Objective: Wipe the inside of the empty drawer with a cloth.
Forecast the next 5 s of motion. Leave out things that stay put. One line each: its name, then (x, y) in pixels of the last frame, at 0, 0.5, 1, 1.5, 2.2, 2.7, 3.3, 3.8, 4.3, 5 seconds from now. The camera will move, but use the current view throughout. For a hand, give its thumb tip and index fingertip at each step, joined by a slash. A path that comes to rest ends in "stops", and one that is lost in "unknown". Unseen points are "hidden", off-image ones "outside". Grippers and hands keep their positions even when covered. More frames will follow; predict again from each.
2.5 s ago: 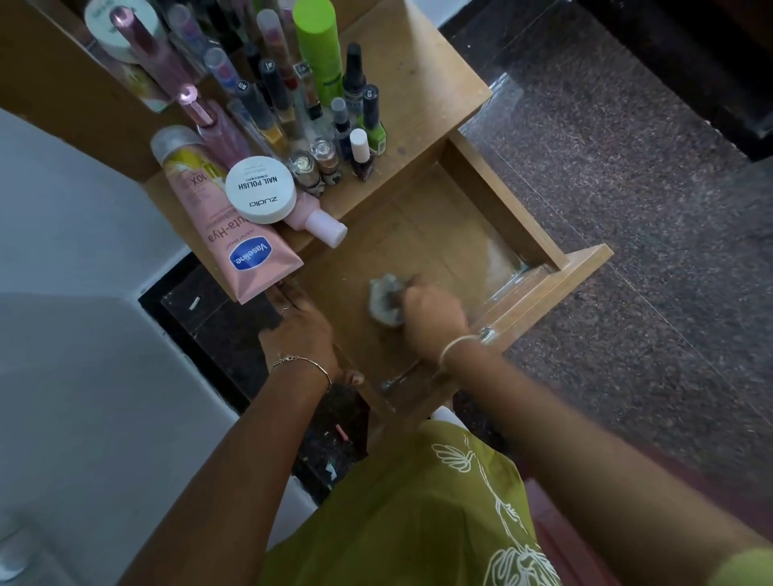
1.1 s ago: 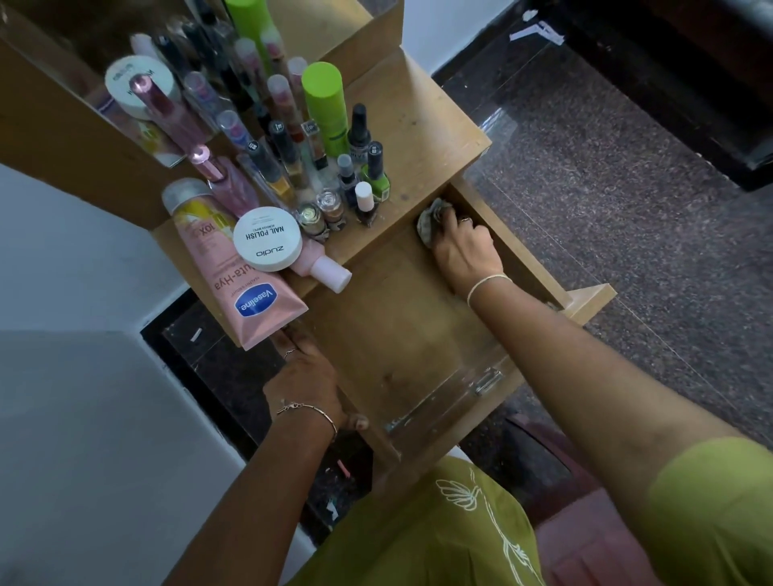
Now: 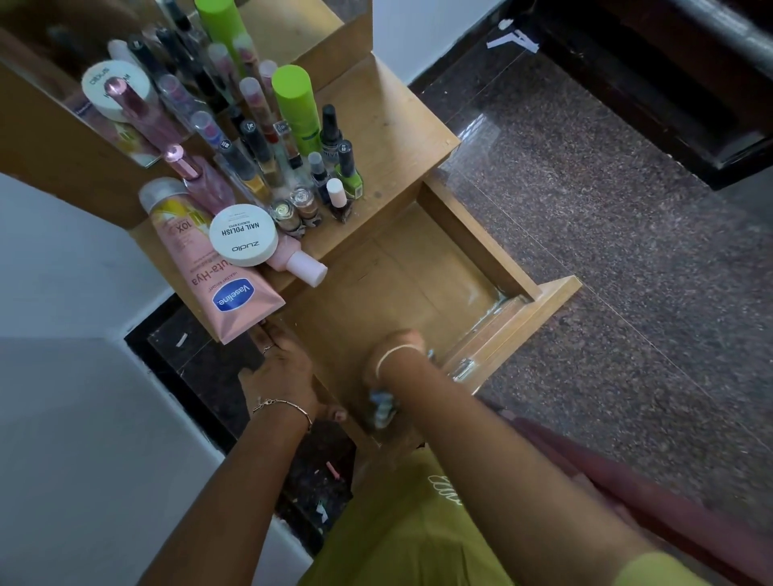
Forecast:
blue-green checked cloth: (383, 407) (422, 386) (436, 284) (460, 282) (343, 379) (411, 367) (360, 293) (417, 258) (347, 269) (349, 388)
right hand: (367, 368)/(378, 367) (402, 356)/(401, 355) (441, 307)/(447, 272) (449, 313)/(467, 279) (361, 382)/(358, 369) (425, 354)/(417, 345) (388, 314)/(380, 304) (425, 305)/(431, 272) (340, 334)/(353, 277) (358, 385)/(360, 372)

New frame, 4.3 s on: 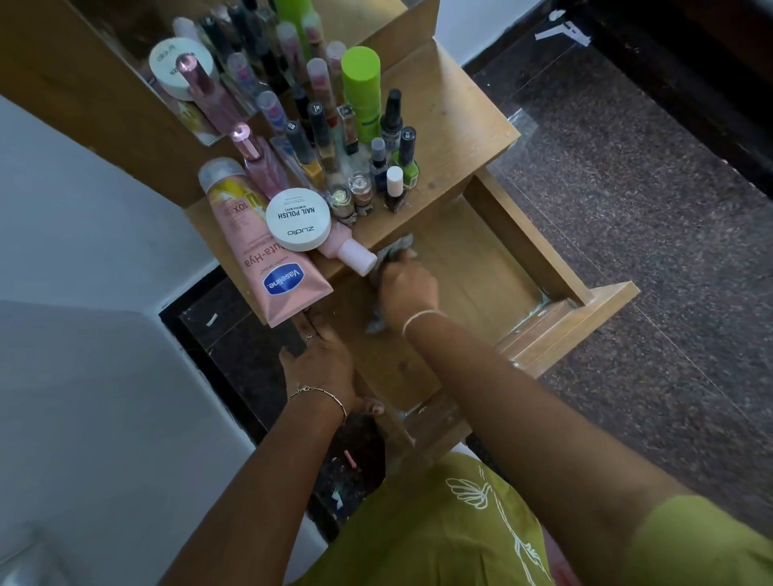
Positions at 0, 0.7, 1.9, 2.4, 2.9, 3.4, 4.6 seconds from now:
blue-green checked cloth: (389, 260) (385, 380) (456, 217) (500, 267) (512, 326) (418, 409) (434, 331)
right hand: (378, 325)/(394, 269) (395, 378)/(396, 365) (470, 231)/(469, 223) (497, 297)/(501, 278) (501, 304)/(524, 311) (393, 404)/(400, 407) (451, 332)/(426, 318)

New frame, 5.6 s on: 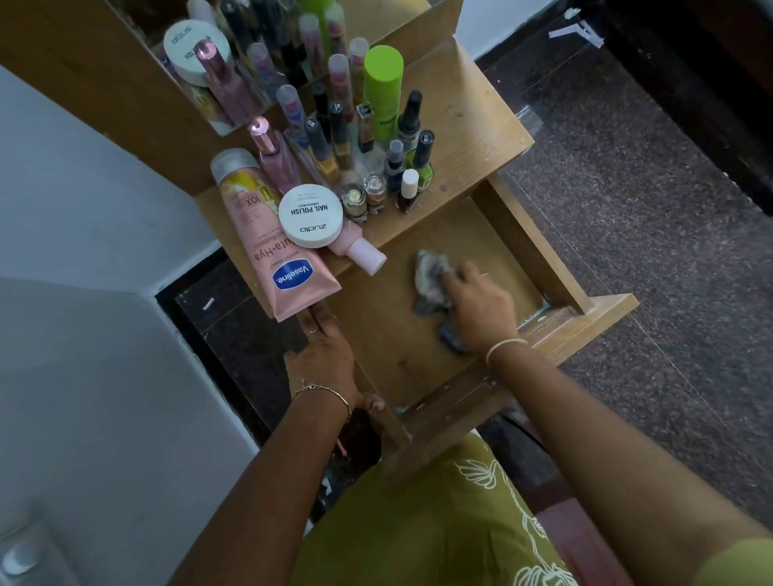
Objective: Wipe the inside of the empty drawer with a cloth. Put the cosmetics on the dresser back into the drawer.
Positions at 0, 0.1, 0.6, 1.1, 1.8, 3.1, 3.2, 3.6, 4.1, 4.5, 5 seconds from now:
blue-green checked cloth: (434, 288) (457, 260) (363, 342) (444, 316) (522, 159) (428, 87) (430, 83) (462, 98) stops
left hand: (381, 401)/(316, 297) (379, 401)/(319, 299) (378, 402)/(315, 298) (365, 394)/(323, 304) (410, 247)/(399, 220) (344, 240)/(318, 212) (335, 248)/(310, 223) (305, 293)/(267, 275) (293, 332)/(266, 303) (280, 346)/(253, 321) (265, 350)/(249, 333)
right hand: (450, 324)/(447, 277) (470, 294)/(468, 253) (384, 349)/(371, 334) (447, 317)/(444, 298) (541, 131)/(544, 125) (443, 118)/(442, 64) (451, 115)/(456, 54) (480, 196)/(498, 159) (332, 316)/(338, 302) (323, 306)/(332, 303) (311, 311)/(307, 310)

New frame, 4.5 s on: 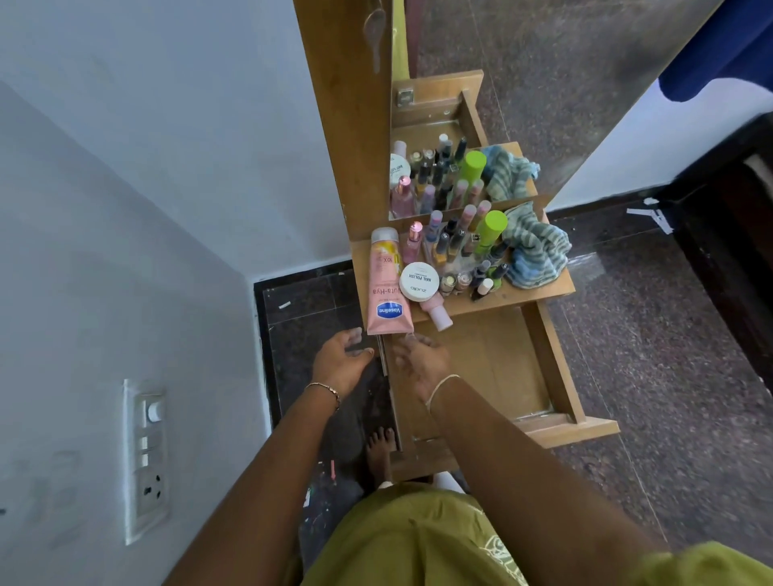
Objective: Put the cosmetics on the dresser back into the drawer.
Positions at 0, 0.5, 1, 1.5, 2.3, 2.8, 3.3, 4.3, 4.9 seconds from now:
pink Vaseline lotion tube: (388, 284) (382, 285) (374, 305) (363, 314) (485, 387) (526, 365) (528, 357) (545, 350) (554, 345)
left hand: (372, 349)/(358, 329) (364, 348)/(355, 335) (358, 335)/(354, 329) (348, 351)/(341, 342) (444, 408)/(442, 395) (502, 408)/(501, 391) (515, 395)/(506, 378) (516, 384)/(517, 365) (478, 349)/(481, 340)
right hand: (402, 338)/(408, 338) (395, 337)/(394, 335) (386, 360)/(386, 358) (386, 368)/(380, 361) (472, 423)/(467, 408) (523, 397)/(520, 385) (527, 398)/(536, 381) (517, 409)/(520, 371) (525, 383)/(527, 371)

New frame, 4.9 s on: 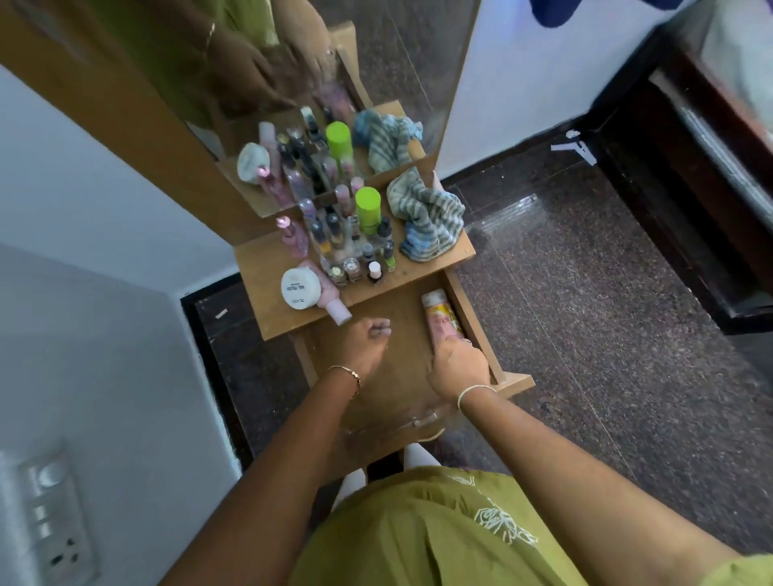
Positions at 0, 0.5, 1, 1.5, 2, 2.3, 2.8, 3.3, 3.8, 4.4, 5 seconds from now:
round white Zudio jar: (301, 288) (301, 288) (303, 286) (318, 307) (360, 337) (375, 336) (382, 343) (389, 349) (415, 368) (424, 363) (423, 365)
small pink bottle with pale cap: (330, 297) (330, 297) (327, 293) (359, 315) (414, 341) (420, 308) (418, 314) stops
left hand: (383, 337)/(388, 327) (306, 324)/(279, 293) (314, 308)/(294, 263) (329, 330)/(312, 288) (373, 359)/(356, 315) (389, 359)/(369, 316) (395, 361)/(374, 323) (399, 367)/(384, 329) (424, 382)/(407, 350) (424, 379)/(407, 346) (309, 300)/(301, 289)
right hand: (437, 361)/(439, 348) (336, 320)/(355, 315) (334, 320)/(345, 316) (387, 342)/(387, 332) (443, 348)/(445, 335) (445, 323)/(447, 314) (428, 341)/(431, 343) (422, 343)/(418, 344) (441, 361)/(434, 359) (445, 366)/(441, 353) (377, 302)/(365, 289)

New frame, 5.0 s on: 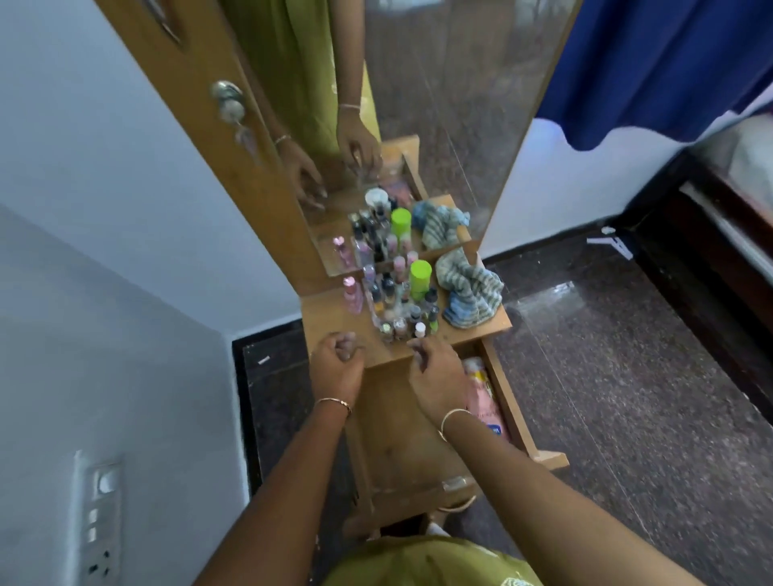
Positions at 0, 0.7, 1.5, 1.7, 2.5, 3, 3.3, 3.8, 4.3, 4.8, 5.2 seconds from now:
pink spray bottle with metallic top: (353, 295) (350, 299) (346, 361) (358, 381) (411, 391) (428, 367) (431, 364) (428, 370) stops
yellow nail polish with black cap: (377, 297) (377, 297) (376, 308) (391, 337) (440, 400) (441, 375) (442, 359) stops
dark nail polish with silver cap: (386, 332) (386, 332) (386, 332) (386, 332) (386, 332) (386, 332) (386, 332) (386, 332) (394, 468) (427, 396) (441, 382)
left hand: (360, 349)/(354, 338) (339, 296)/(350, 281) (335, 367)/(339, 345) (353, 385)/(351, 363) (411, 397)/(412, 387) (427, 374)/(427, 364) (430, 373)/(427, 361) (381, 444)/(397, 430) (384, 460)/(393, 442) (431, 408)/(426, 397) (431, 404)/(430, 384)
right hand: (420, 357)/(410, 345) (391, 306)/(394, 294) (385, 312)/(380, 299) (402, 337)/(396, 324) (451, 400)/(447, 396) (447, 372)/(445, 363) (444, 367)/(440, 355) (447, 383)/(448, 365) (454, 401)/(452, 397) (438, 392)/(438, 392) (439, 389)/(443, 380)

